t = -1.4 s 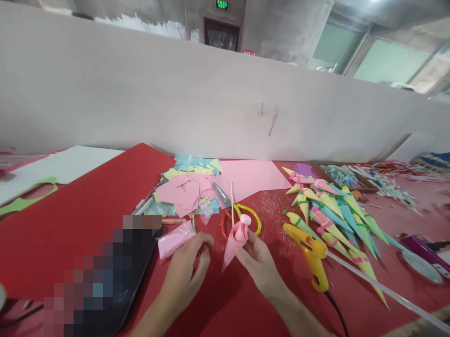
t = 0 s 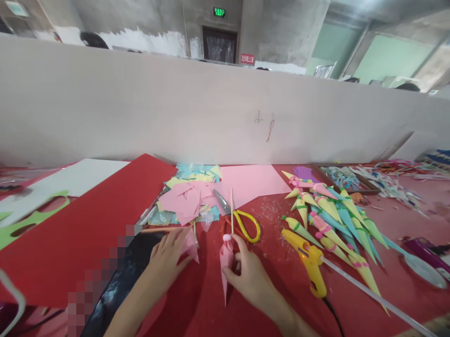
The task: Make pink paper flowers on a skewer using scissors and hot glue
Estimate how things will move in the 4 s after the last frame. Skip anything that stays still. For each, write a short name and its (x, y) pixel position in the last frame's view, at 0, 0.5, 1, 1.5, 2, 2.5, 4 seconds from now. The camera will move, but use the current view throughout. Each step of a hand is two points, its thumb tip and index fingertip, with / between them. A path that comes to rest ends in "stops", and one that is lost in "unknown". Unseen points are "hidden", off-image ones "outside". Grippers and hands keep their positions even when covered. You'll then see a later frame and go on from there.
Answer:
pink paper cone flower: (226, 264) (212, 277) (212, 277) (212, 277) (212, 277) (217, 259) (218, 270)
small plastic bag of pink material: (188, 244) (214, 258) (216, 262) (204, 249) (194, 251) (189, 254) (189, 254)
left hand: (185, 249)/(189, 230) (210, 263)/(220, 239) (212, 267)/(223, 244) (203, 255)/(207, 237) (226, 267)/(221, 248) (213, 266)/(218, 254) (231, 280)/(230, 263)
right hand: (227, 269)/(229, 235) (226, 262)/(220, 257) (225, 266)/(222, 265) (248, 242)/(249, 254) (238, 246)/(237, 252) (236, 247)/(231, 247) (228, 269)/(220, 265)

